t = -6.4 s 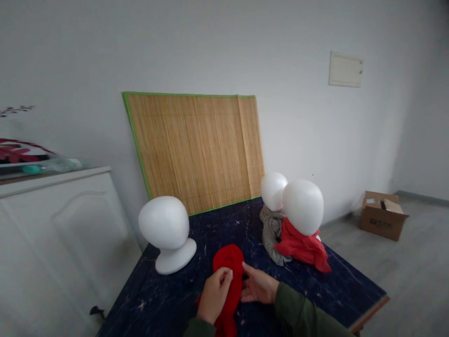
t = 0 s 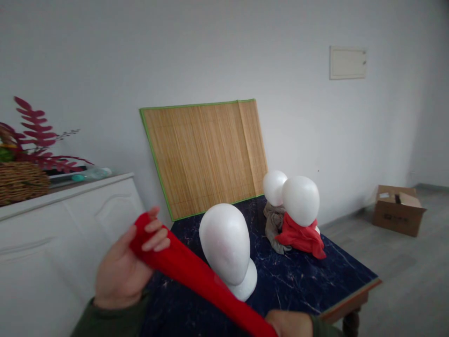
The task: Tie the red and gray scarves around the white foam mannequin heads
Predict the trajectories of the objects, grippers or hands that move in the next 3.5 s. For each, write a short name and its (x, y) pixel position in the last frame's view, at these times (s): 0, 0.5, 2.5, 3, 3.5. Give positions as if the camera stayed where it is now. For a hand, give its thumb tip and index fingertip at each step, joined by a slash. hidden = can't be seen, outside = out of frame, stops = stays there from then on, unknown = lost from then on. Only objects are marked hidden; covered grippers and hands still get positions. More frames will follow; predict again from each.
white foam mannequin head: (227, 247) (227, 247) (227, 247) (225, 249) (264, 244)
bright red scarf: (196, 275) (217, 193) (240, 298) (242, 295) (289, 301)
left hand: (146, 229)/(159, 213) (115, 197)/(121, 193) unknown
right hand: outside (275, 190)/(271, 196) (258, 289)/(253, 270) (260, 277)/(253, 271) (305, 269)/(299, 264)

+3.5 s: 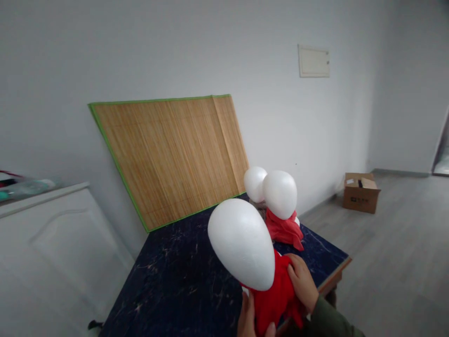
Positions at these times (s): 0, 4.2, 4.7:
white foam mannequin head: (243, 246) (211, 230) (206, 234)
bright red scarf: (274, 298) (229, 275) (217, 273)
left hand: (264, 325)/(249, 294) (219, 256)/(209, 246) (193, 262)/(195, 258)
right hand: (287, 263)/(281, 259) (233, 238)/(231, 237) (232, 241)/(230, 235)

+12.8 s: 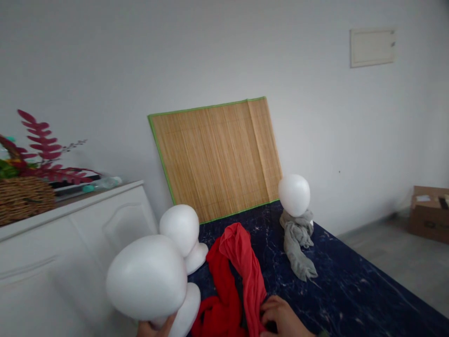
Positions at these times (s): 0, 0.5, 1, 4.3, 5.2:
white foam mannequin head: (150, 283) (154, 274) (159, 262) stops
white foam mannequin head: (295, 197) (295, 197) (296, 196) hidden (130, 298)
coral red scarf: (246, 264) (248, 251) stops
gray scarf: (297, 242) (297, 242) (295, 241) (266, 286) (267, 293)
right hand: outside/(260, 335) (308, 256)/(307, 249) (299, 233)/(299, 232) (261, 309)/(256, 302) (286, 332)/outside

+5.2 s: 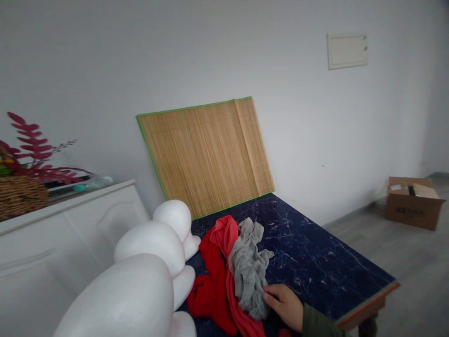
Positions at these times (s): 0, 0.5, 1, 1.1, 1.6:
gray scarf: (249, 267) (246, 250) stops
right hand: (264, 295)/(261, 303) (264, 251)/(263, 255) (253, 257)/(255, 262) (253, 261)/(254, 264) (256, 255)/(260, 262)

